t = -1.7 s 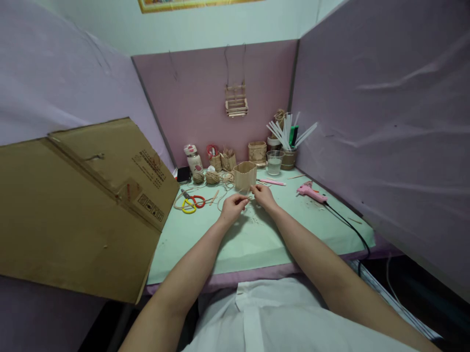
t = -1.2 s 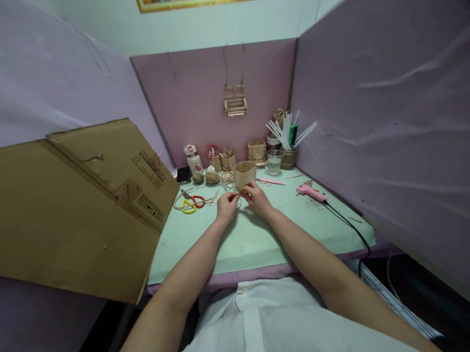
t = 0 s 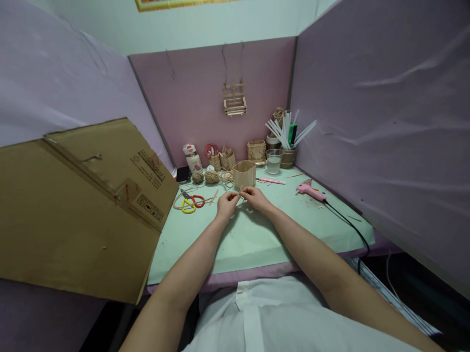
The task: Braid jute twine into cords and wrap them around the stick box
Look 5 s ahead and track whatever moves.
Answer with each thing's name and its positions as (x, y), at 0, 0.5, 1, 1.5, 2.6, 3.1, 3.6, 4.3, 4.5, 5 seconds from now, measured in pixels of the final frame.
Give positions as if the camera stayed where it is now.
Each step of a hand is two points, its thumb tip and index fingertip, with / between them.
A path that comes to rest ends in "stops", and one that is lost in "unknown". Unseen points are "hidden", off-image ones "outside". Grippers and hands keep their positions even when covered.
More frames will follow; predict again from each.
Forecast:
left hand: (240, 195)/(240, 196) (239, 195)/(240, 196) (238, 194)/(239, 195) (237, 196)/(235, 198) (245, 200)/(246, 203) (247, 198)/(248, 198) (246, 196)/(245, 195) (249, 201)/(249, 200) (250, 201)/(251, 200) (242, 194)/(241, 195)
right hand: (240, 192)/(241, 196) (241, 192)/(241, 193) (241, 192)/(240, 194) (239, 195)/(239, 197) (246, 189)/(246, 193) (248, 183)/(250, 187) (245, 183)/(247, 190) (246, 189)/(242, 188) (248, 186)/(243, 186) (244, 194)/(240, 188)

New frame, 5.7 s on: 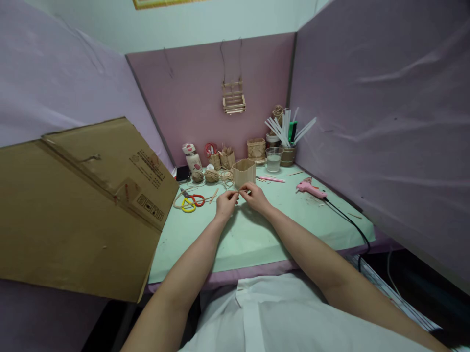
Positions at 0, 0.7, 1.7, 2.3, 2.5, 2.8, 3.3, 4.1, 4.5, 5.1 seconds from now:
right hand: (240, 191)/(240, 192) (243, 187)/(244, 191) (246, 185)/(249, 187) (243, 187)/(242, 190) (244, 187)/(243, 190) (242, 189)/(241, 193) stops

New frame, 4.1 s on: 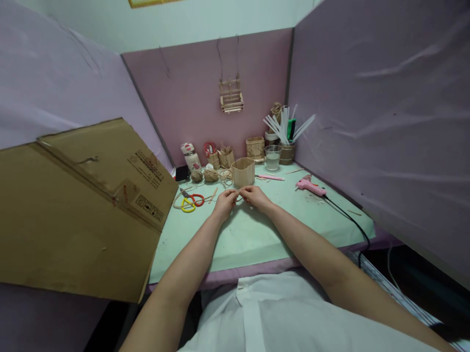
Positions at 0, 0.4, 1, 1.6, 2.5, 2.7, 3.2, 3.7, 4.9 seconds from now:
left hand: (240, 192)/(238, 193) (239, 190)/(237, 191) (238, 190)/(235, 192) (241, 196)/(242, 200) (245, 194)/(246, 194) (247, 196)/(246, 195) (245, 194)/(245, 193) (249, 196)/(249, 200) (238, 193)/(239, 191)
right hand: (239, 191)/(239, 195) (240, 190)/(239, 191) (238, 190)/(239, 192) (242, 189)/(243, 192) (246, 181)/(248, 185) (244, 182)/(247, 186) (244, 180)/(245, 192) (242, 185)/(243, 191) (242, 186)/(244, 191)

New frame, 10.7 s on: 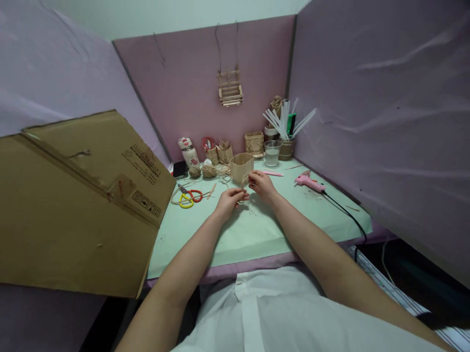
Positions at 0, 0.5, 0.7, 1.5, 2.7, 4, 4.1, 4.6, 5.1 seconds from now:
jute twine strands: (247, 188) (244, 188) (241, 188) (250, 189) (239, 186) stops
left hand: (247, 192)/(246, 191) (243, 187)/(243, 188) (243, 187)/(242, 190) (250, 192)/(251, 195) (238, 190)/(241, 191) (238, 188)/(237, 190) stops
right hand: (248, 173)/(251, 176) (247, 171)/(246, 185) (240, 179)/(241, 189) (251, 176)/(253, 183) (238, 185)/(239, 188) stops

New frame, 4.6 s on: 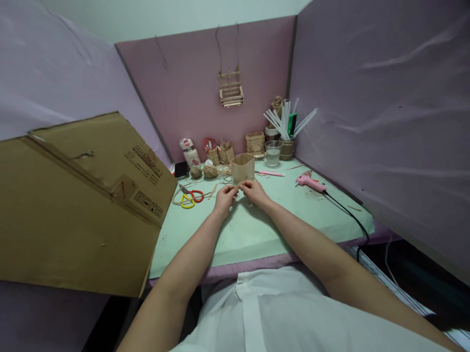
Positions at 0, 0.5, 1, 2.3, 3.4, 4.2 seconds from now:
jute twine strands: (239, 187) (237, 186) (237, 186) (249, 188) (242, 186) (247, 189)
left hand: (239, 188)/(237, 189) (239, 187)/(237, 188) (238, 187)/(237, 189) (249, 193)/(250, 196) (241, 186)/(242, 187) (246, 192)/(248, 193)
right hand: (239, 185)/(238, 188) (239, 185)/(238, 187) (239, 185)/(239, 187) (250, 178)/(251, 181) (247, 173)/(246, 182) (248, 176)/(251, 182)

